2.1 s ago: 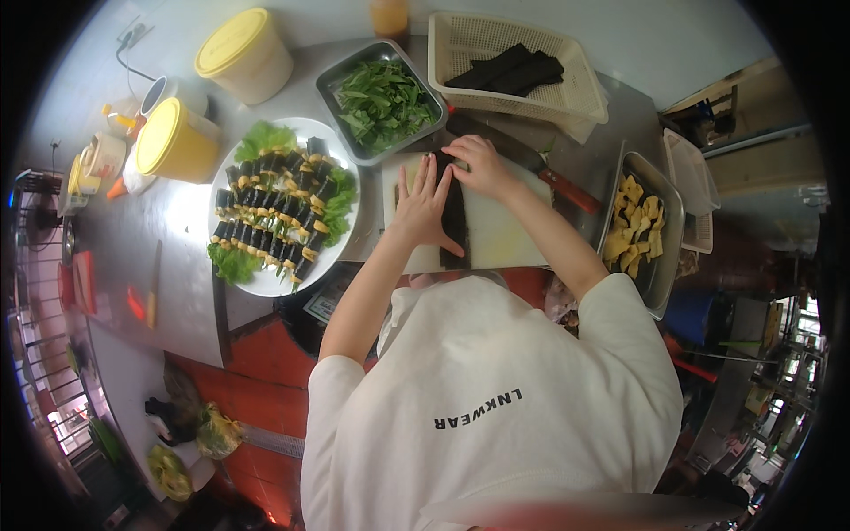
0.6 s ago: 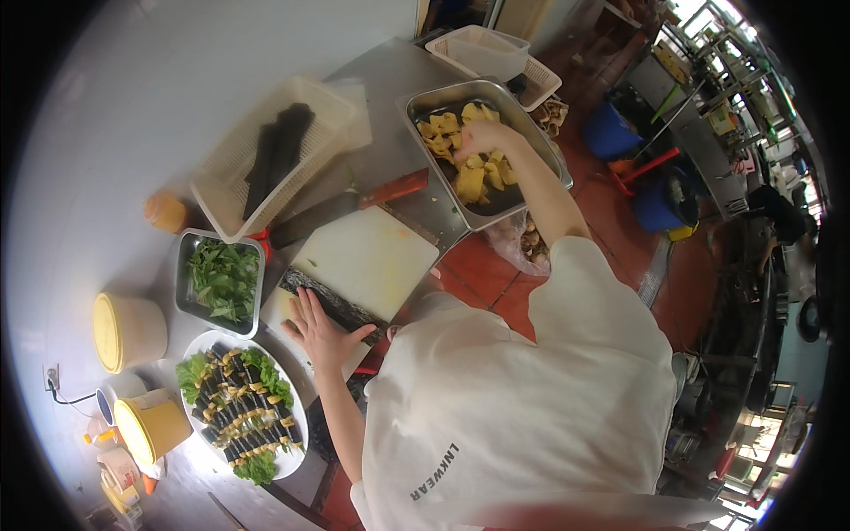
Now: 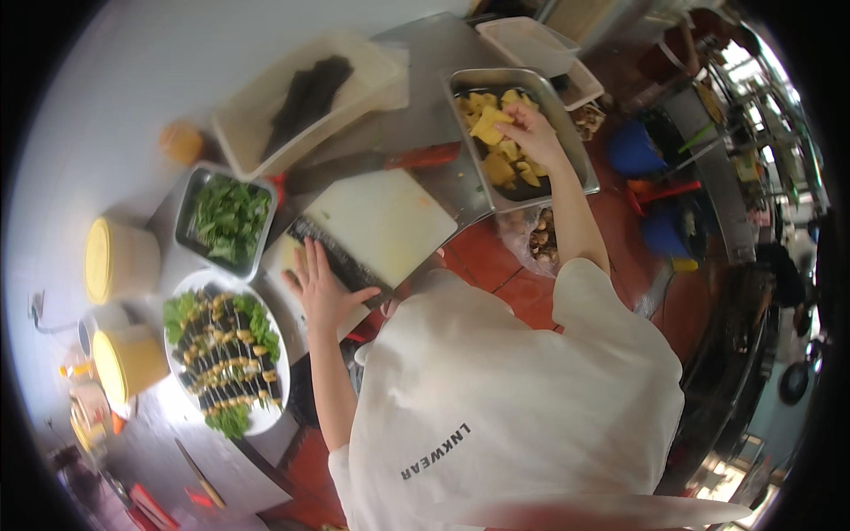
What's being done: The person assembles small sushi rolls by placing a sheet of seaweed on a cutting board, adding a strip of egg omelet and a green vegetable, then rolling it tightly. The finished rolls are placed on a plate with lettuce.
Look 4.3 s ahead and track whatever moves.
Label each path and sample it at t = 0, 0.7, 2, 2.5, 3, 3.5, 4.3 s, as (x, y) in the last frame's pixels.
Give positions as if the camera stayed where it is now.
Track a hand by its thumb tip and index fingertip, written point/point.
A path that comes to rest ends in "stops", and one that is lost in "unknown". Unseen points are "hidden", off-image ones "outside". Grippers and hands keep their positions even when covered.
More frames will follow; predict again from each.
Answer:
yellow omelet piece: (490, 126) (359, 265) (362, 266) (362, 266) (362, 266) (353, 261) (349, 255)
green vegetable sprig: hidden hidden (236, 246) (354, 254) hidden hidden hidden
left hand: (378, 292)/(314, 243) (387, 288)/(316, 241) (272, 272)/(263, 265) (346, 269)/(344, 264) (366, 290)/(355, 273) (358, 282)/(354, 272) (351, 270)/(345, 258)
right hand: (490, 135)/(492, 125) (359, 261)/(352, 246) (225, 236)/(225, 235) (376, 257)/(375, 254) (394, 283)/(390, 279) (373, 273)/(367, 266) (368, 265)/(356, 257)

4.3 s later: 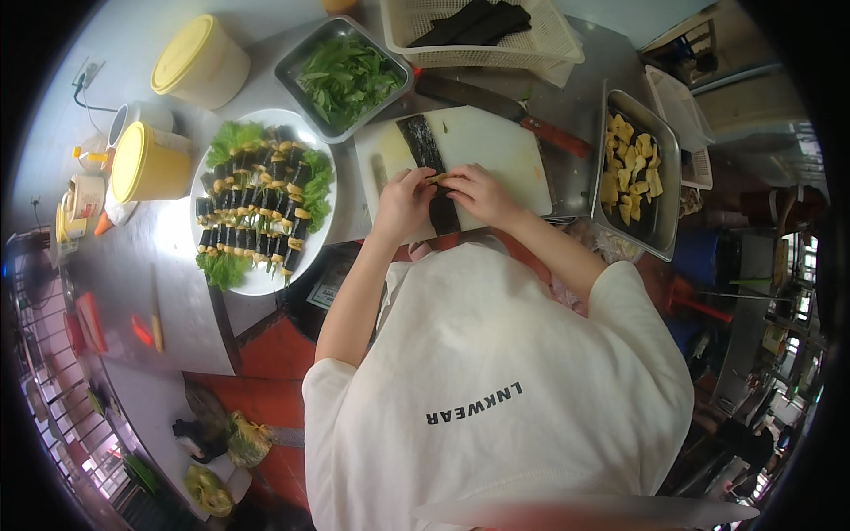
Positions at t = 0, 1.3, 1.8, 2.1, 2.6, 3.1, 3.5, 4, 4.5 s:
dark seaweed strip: (430, 165) (426, 152) (422, 138) (418, 130) (409, 113) (391, 141) (273, 142) (247, 143) (247, 143)
yellow omelet piece: (438, 178) hidden hidden hidden hidden (400, 139) hidden hidden hidden
yellow omelet piece: hidden hidden hidden hidden hidden hidden hidden (623, 178) (588, 140)
left hand: (432, 191)/(434, 178) (424, 170)/(424, 159) (421, 149)/(422, 137) (415, 138)/(414, 129) (413, 124)/(409, 110) (371, 142)/(374, 138) (295, 133)/(269, 123) (432, 208)/(429, 183) (442, 224)/(431, 173)
right hand: (450, 196)/(445, 183) (439, 163)/(432, 154) (434, 148)/(430, 137) (432, 143)/(426, 133) (427, 129)/(420, 115) (403, 149)/(386, 124) (521, 128)/(525, 123) (608, 183)/(623, 183) (585, 152)/(587, 154)

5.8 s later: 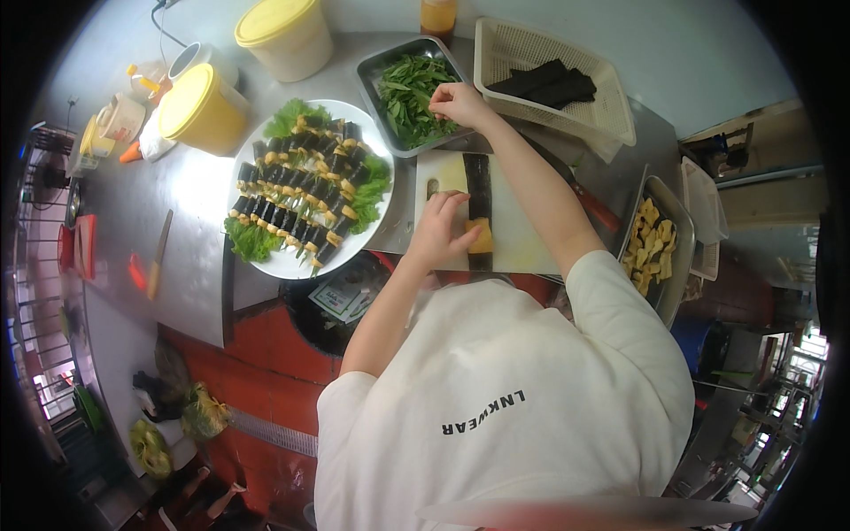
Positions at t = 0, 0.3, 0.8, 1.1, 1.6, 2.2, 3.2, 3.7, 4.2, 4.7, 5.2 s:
dark seaweed strip: (479, 207) (479, 207) (479, 207) (479, 206) (480, 204) (480, 203) (479, 200) (480, 198) (480, 197) (480, 194) (478, 190)
yellow omelet piece: (479, 236) (479, 236) (478, 234) (480, 235) (479, 225) (482, 222) (480, 215) (479, 213) hidden hidden hidden
green vegetable sprig: (426, 113) (426, 124) (474, 230) (475, 232) (476, 235) hidden hidden hidden hidden hidden hidden
left hand: (476, 227)/(467, 197) (450, 203)/(442, 187) (465, 240)/(469, 235) (468, 251)/(470, 236) (472, 252)/(471, 237) (472, 232)/(474, 223) (473, 245)/(475, 219) (464, 235)/(469, 215) (466, 218)/(473, 204) (474, 247)/(477, 204) (467, 201)/(472, 190)
right hand: (429, 107)/(431, 108) (433, 129)/(435, 128) (479, 235)/(479, 225) (491, 271)/(488, 262) (486, 241)/(486, 235) (482, 237)/(482, 227) (482, 223)/(481, 217) (480, 222)/(480, 217) (482, 224)/(479, 211) (482, 211)/(479, 203) (483, 209)/(479, 198)

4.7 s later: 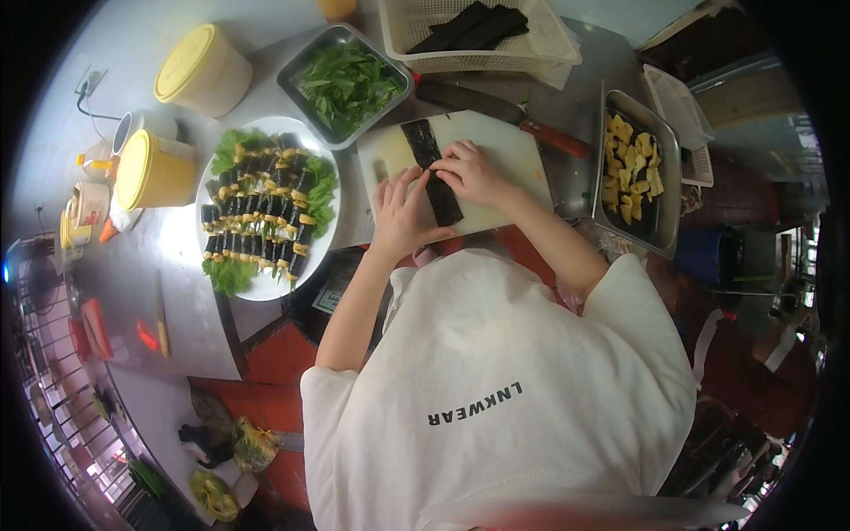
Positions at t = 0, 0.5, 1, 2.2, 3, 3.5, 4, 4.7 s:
dark seaweed strip: (429, 161) (428, 157) (426, 158) (424, 141) (419, 131) (404, 118) (399, 111) (227, 162)
dark seaweed strip: (444, 200) (444, 200) (444, 200) (444, 200) (444, 200) (444, 200) (439, 178) (476, 173)
left hand: (441, 215)/(429, 171) (422, 171)/(424, 158) (446, 228)/(447, 202) (418, 153)/(418, 144) (421, 149)/(428, 136) (414, 135)/(418, 119) (392, 126)/(390, 103) (241, 152)/(223, 149)
right hand: (441, 177)/(435, 170) (441, 173)/(433, 164) (435, 158)/(431, 153) (446, 203)/(439, 188) (450, 218)/(449, 213) (446, 219)/(445, 215) (454, 215)/(452, 212) (453, 215)/(450, 213)

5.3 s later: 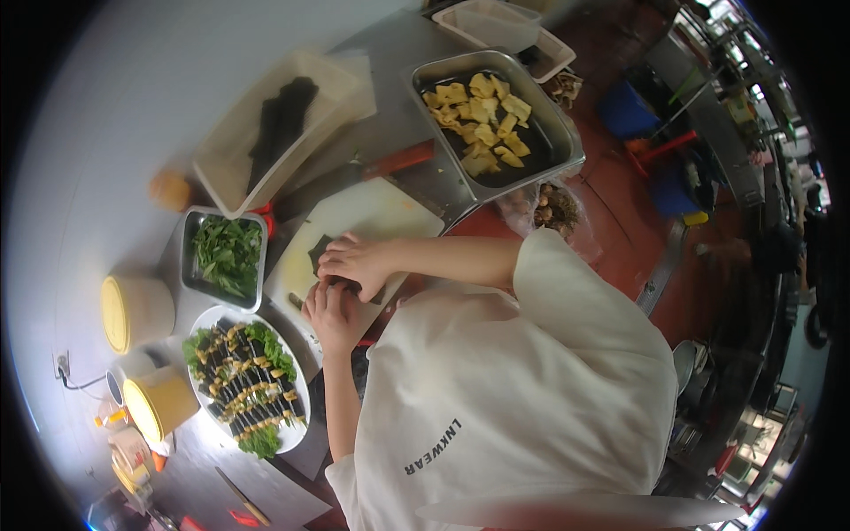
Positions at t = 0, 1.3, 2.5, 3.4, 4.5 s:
yellow omelet piece: hidden (473, 82) (346, 278) stops
green vegetable sprig: hidden hidden hidden (225, 249) (270, 276)
left hand: (350, 298)/(342, 285) (367, 291)/(306, 267) (377, 283)/(309, 264) (373, 280)/(310, 264) (369, 278)/(312, 266)
right hand: (363, 295)/(325, 278) (479, 83)/(477, 78) (239, 248)/(236, 235) (220, 247)/(223, 245) (280, 271)/(279, 268)

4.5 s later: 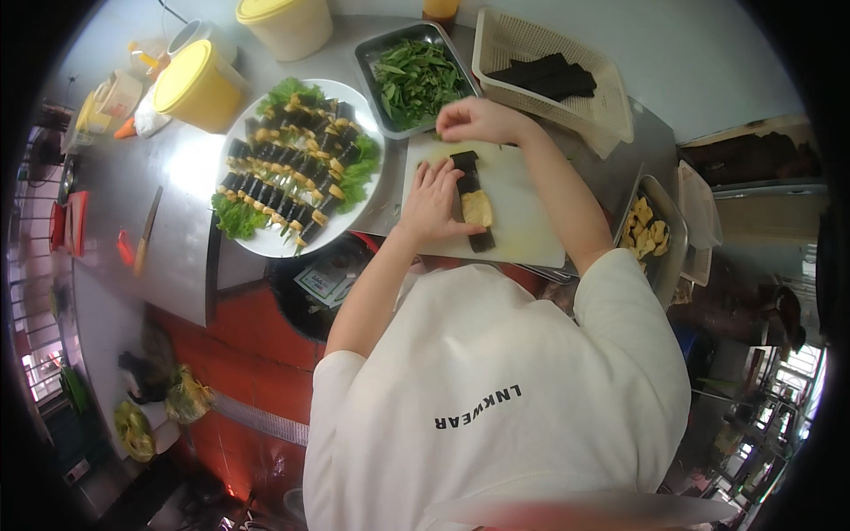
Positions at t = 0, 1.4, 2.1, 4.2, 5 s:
dark seaweed strip: (473, 200) (474, 185) (466, 181) (460, 157) (461, 168)
left hand: (481, 229)/(458, 170) (472, 223)/(465, 212) (468, 211)/(465, 199) (460, 181)/(462, 168) (455, 183)/(455, 173)
right hand: (449, 143)/(448, 140) (488, 213)/(491, 209) (481, 211)/(477, 199) (472, 179)/(466, 165) (468, 180)/(464, 170)

